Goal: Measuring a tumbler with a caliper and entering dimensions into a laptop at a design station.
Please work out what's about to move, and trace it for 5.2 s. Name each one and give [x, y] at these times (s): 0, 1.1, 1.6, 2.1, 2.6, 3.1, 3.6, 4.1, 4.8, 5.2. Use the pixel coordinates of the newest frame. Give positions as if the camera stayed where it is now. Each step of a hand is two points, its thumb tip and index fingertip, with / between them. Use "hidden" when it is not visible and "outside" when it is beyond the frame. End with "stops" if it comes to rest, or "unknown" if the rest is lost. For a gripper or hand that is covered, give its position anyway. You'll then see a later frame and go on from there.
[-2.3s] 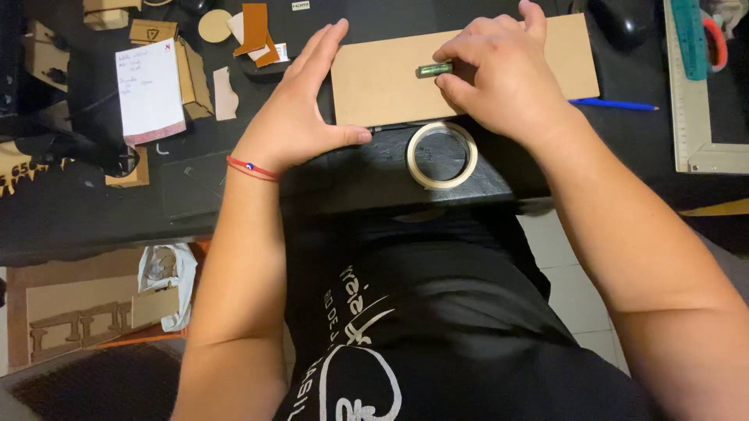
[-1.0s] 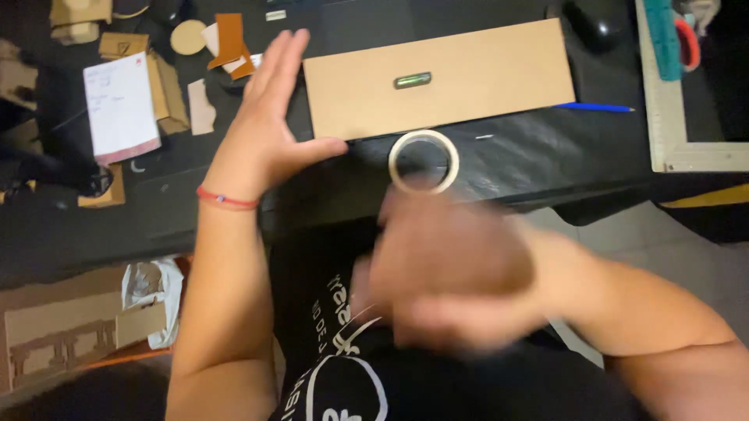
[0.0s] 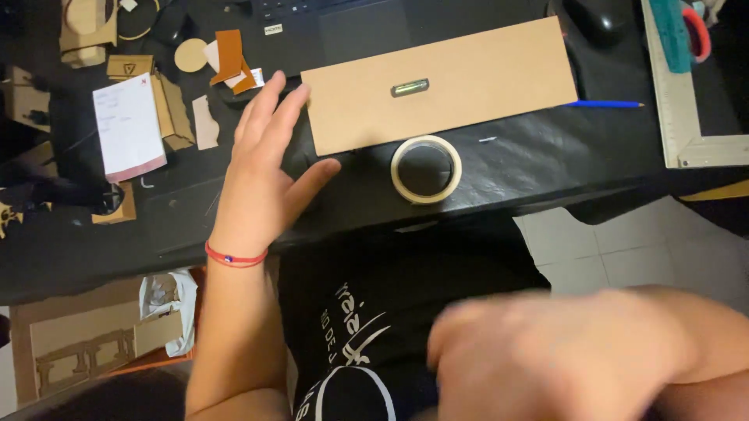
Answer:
left hand: [333, 159]/[306, 91] [357, 183]/[317, 119] [362, 186]/[319, 123] [364, 182]/[321, 119] stops
right hand: outside/[541, 414] [576, 91]/[575, 67] [572, 89]/[571, 63] [575, 90]/[575, 64] [579, 89]/[578, 61] [584, 87]/[582, 60] [577, 89]/[577, 61] stops

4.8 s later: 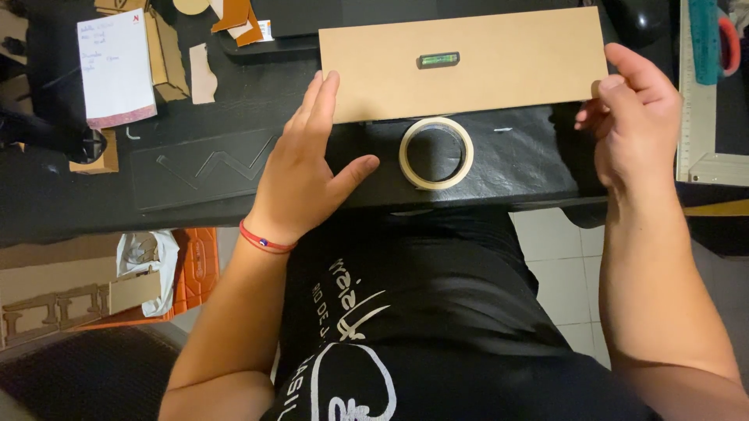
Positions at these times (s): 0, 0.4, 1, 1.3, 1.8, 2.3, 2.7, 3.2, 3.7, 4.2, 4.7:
tan rectangular board: [463, 64] [464, 64] [462, 64] [462, 64] [464, 65] [466, 65] [466, 65] [466, 65] [466, 65] [466, 65] [480, 62]
roll of masking tape: [437, 153] [437, 153] [437, 153] [437, 153] [437, 153] [431, 175] [326, 198] [401, 244] [588, 164] [591, 165] [616, 171]
left hand: [376, 157]/[334, 78] [374, 158]/[335, 79] [374, 156]/[333, 77] [372, 156]/[331, 78] [398, 194]/[398, 158] [428, 213]/[435, 205] [336, 238]/[337, 227] [411, 280]/[412, 270] [323, 159]/[321, 173] [375, 195]/[378, 182] [418, 227]/[423, 205]
right hand: [603, 80]/[607, 49] [606, 79]/[609, 47] [605, 81]/[607, 48] [607, 80]/[611, 45] [601, 89]/[626, 42] [597, 150]/[617, 117] [502, 201]/[501, 179] [430, 262]/[416, 245] [594, 195]/[599, 177] [589, 153]/[607, 125] [582, 62]/[571, 81]

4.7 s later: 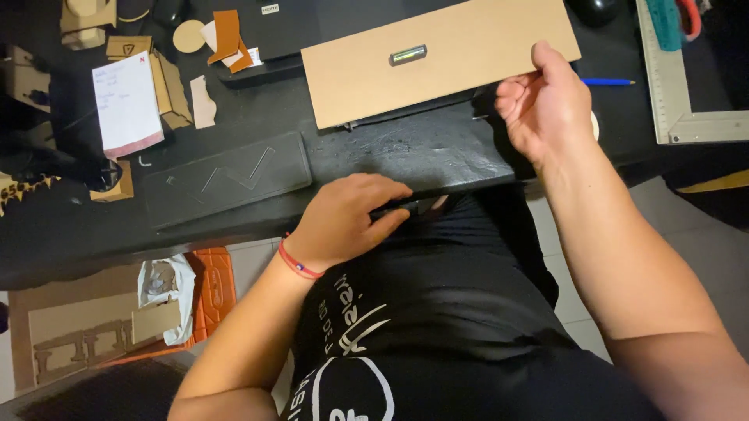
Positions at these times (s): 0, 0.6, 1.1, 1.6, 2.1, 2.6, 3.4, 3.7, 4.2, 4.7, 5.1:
tan rectangular board: [441, 57] [633, 5] [588, 73] [569, 83] [567, 74] stops
small green bubble level: [408, 55] [500, 56] [569, 57] [547, 71] [542, 76] stops
black and steel tumbler: hidden [428, 71] [402, 83] [374, 119] [378, 136] [438, 94] [425, 60] [458, 118] [465, 128] [461, 110] [464, 111]
left hand: [405, 214]/[408, 194] [418, 128]/[429, 24] [381, 127]/[387, 51] [353, 151]/[375, 121] [396, 193]/[419, 134] [388, 141]/[382, 141] [357, 196]/[220, 46] [481, 266]/[345, 137] [467, 251]/[386, 319] [472, 254]/[397, 322] [463, 249]/[432, 276]
right hand: [537, 46]/[531, 65] outside/[718, 49] [680, 110]/[643, 120] [629, 145]/[597, 151] [532, 220]/[515, 179] [536, 126]/[526, 55] outside outside outside/[405, 19] [498, 59]/[434, 74] [506, 76]/[443, 95]

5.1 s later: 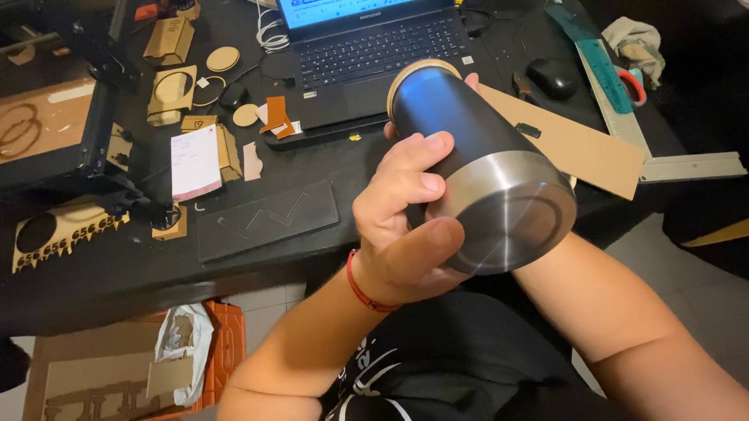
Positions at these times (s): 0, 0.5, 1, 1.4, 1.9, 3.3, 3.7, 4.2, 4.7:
black and steel tumbler: [472, 151] [470, 152] [467, 152] [464, 155] [441, 172] [411, 118] stops
black plastic caliper case: [268, 221] [268, 221] [268, 221] [268, 221] [268, 221] [268, 221] [268, 221] [273, 219] [292, 230]
left hand: [482, 224]/[463, 232] [491, 227]/[460, 228] [486, 230]/[456, 232] [479, 230]/[450, 233] [449, 233]/[389, 187] [334, 219]/[317, 180] [250, 217]/[234, 189] [263, 232]/[254, 194] [260, 281]/[280, 228]
right hand: [502, 133]/[453, 150] [499, 144]/[453, 163] [487, 149]/[444, 172] [455, 122]/[403, 158] [431, 125]/[380, 165] [468, 250]/[453, 239] [437, 257]/[419, 239] [439, 243]/[423, 229] [338, 254]/[308, 229]

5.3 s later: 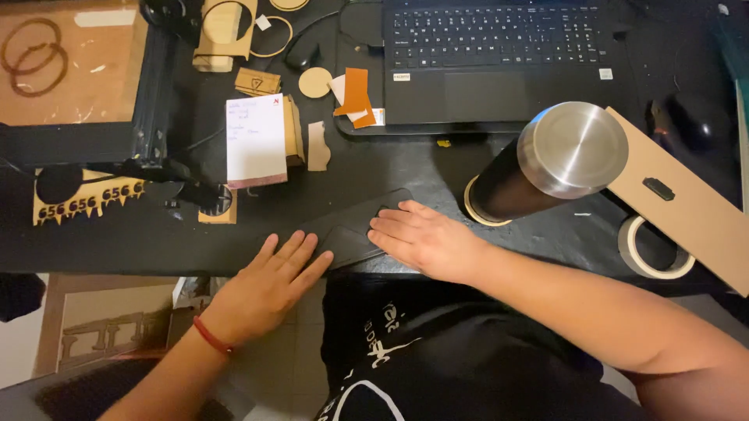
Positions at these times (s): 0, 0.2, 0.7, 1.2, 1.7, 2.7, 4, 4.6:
black plastic caliper case: [339, 234] [341, 235] [341, 240] [341, 244] [332, 210] [362, 215] [382, 231] [382, 231]
metal caliper: hidden hidden hidden hidden [346, 228] [386, 418] [596, 358] [579, 333]
left hand: [291, 290]/[328, 255] [289, 291]/[329, 256] [297, 284]/[346, 255] [297, 287]/[323, 233] [278, 193]/[294, 180] [334, 272]/[347, 233] [535, 348]/[531, 336] [498, 319]/[487, 307]
right hand: [383, 255]/[371, 234] [382, 259]/[373, 236] [382, 267]/[374, 241] [381, 264]/[367, 240] [323, 250]/[324, 239] [376, 396]/[408, 393] [558, 359]/[580, 360] [563, 344]/[597, 351]

